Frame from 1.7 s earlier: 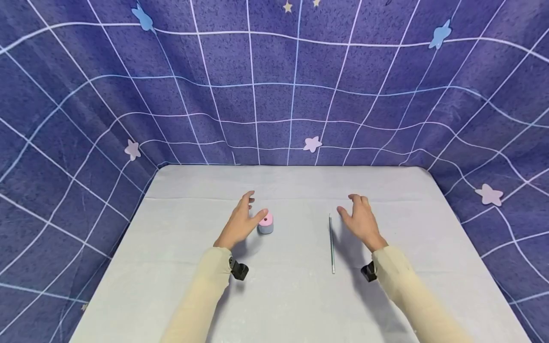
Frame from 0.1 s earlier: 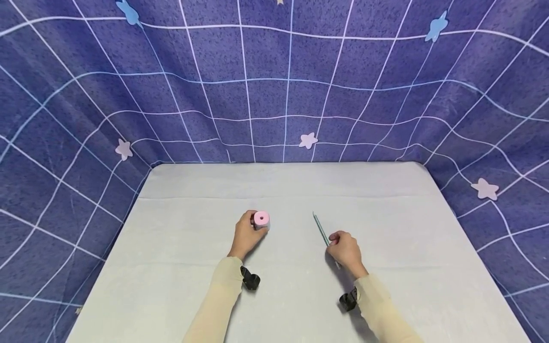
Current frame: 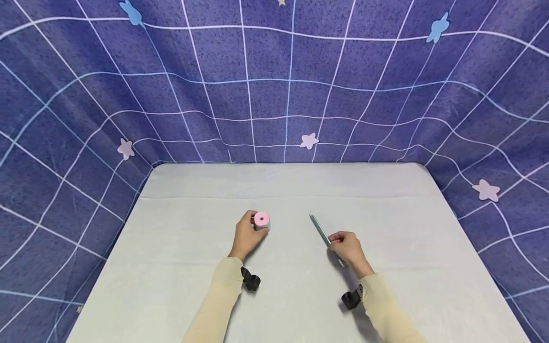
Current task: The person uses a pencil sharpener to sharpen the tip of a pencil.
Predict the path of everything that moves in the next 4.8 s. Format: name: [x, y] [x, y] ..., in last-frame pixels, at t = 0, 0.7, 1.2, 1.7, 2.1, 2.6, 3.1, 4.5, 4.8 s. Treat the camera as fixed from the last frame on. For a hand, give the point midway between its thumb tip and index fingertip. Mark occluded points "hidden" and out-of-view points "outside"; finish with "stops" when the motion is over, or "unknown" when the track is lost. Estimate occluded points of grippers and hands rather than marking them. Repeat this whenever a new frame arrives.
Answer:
pink and blue pencil sharpener: [261, 221] [255, 214] [259, 213] [265, 210] [269, 212] [272, 217] [267, 220] [265, 232] [267, 234]
green striped pencil: [326, 239] [325, 219] [319, 216] [312, 213] [304, 213] [306, 214] [302, 215] [301, 230] [301, 233]
left hand: [257, 221] [252, 214] [254, 213] [260, 209] [266, 212] [274, 217] [270, 219] [271, 234] [274, 236]
right hand: [326, 244] [327, 223] [322, 218] [315, 214] [310, 212] [306, 216] [303, 214] [304, 228] [301, 232]

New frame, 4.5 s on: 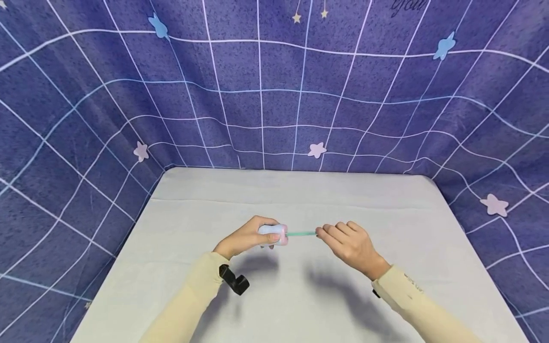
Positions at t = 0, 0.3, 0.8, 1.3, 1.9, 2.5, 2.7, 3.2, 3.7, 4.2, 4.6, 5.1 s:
pink and blue pencil sharpener: [274, 234] [276, 236] [284, 243] [276, 235] [276, 237] [279, 244] [278, 237] [280, 238] [283, 242] [279, 241] [276, 237] [279, 233]
green striped pencil: [310, 233] [309, 236] [316, 243] [311, 233] [311, 240] [313, 246] [313, 237] [315, 238] [315, 247] [314, 240] stops
right hand: [312, 232] [309, 236] [313, 248] [313, 232] [313, 241] [311, 252] [313, 241] [317, 234] [312, 251] [313, 240] [312, 233] [310, 237]

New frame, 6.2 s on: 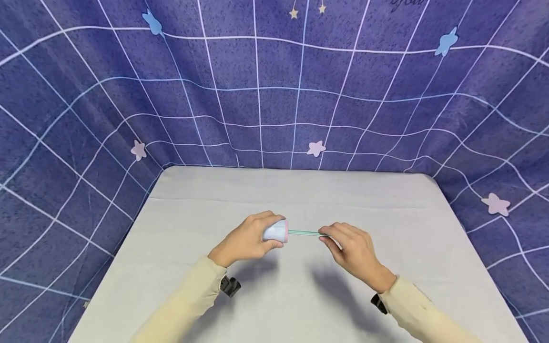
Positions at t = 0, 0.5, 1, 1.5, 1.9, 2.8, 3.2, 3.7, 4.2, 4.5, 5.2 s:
pink and blue pencil sharpener: [275, 232] [273, 240] [277, 244] [275, 245] [272, 237] [275, 235] [272, 231] [275, 233] [278, 242] [274, 230] [276, 233]
green striped pencil: [310, 233] [309, 242] [311, 246] [309, 246] [307, 238] [309, 237] [307, 230] [309, 238] [311, 244] [309, 233] [309, 235]
left hand: [278, 234] [277, 246] [281, 246] [280, 245] [276, 239] [278, 235] [275, 231] [278, 236] [281, 241] [277, 232] [281, 239]
right hand: [313, 236] [314, 240] [313, 251] [310, 251] [311, 238] [308, 243] [312, 230] [308, 241] [312, 248] [312, 238] [310, 236]

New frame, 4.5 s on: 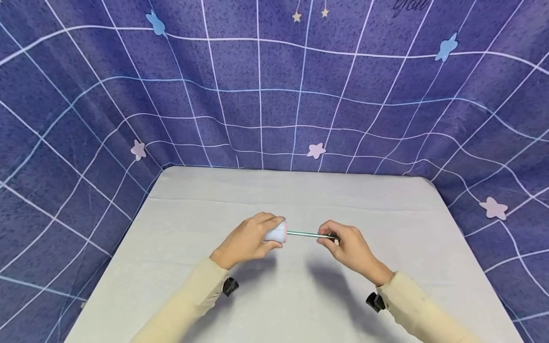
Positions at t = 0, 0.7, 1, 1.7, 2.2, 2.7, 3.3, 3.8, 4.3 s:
pink and blue pencil sharpener: [274, 232] [276, 234] [281, 241] [277, 230] [276, 231] [279, 235] [271, 223] [272, 226] [275, 228]
left hand: [278, 233] [281, 241] [286, 242] [282, 237] [281, 232] [280, 231] [275, 224] [278, 228] [280, 229]
right hand: [312, 240] [311, 237] [315, 248] [316, 230] [309, 234] [308, 242] [307, 226] [310, 226] [306, 232]

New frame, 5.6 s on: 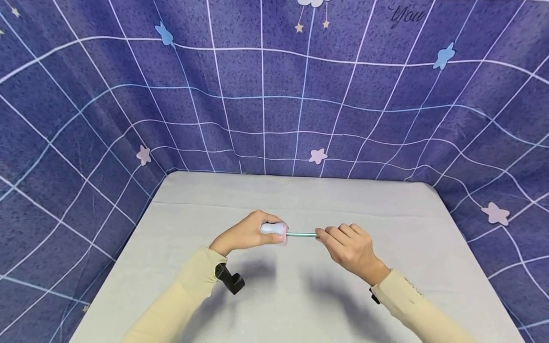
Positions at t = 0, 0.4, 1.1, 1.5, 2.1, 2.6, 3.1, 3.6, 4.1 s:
pink and blue pencil sharpener: [274, 232] [283, 237] [279, 234] [279, 233] [277, 236] stops
green striped pencil: [309, 235] [315, 238] [313, 237] [314, 232] [313, 238] [316, 245] [313, 246] [314, 242] [313, 240]
right hand: [311, 232] [312, 240] [315, 241] [315, 233] [315, 236] [315, 249] [316, 251] [319, 241] [310, 242]

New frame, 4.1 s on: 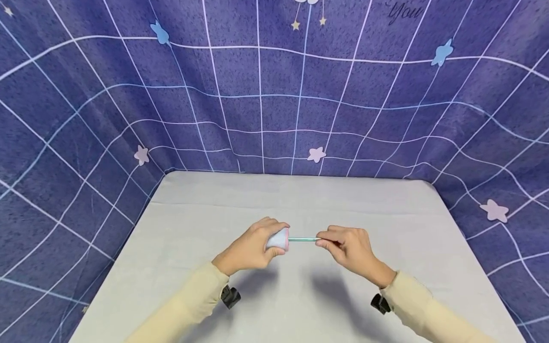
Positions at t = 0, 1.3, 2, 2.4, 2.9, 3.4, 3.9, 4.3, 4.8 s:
right hand: [308, 241] [314, 234] [317, 230] [313, 238] [313, 254] [314, 243] [315, 234] [314, 235] [310, 239]

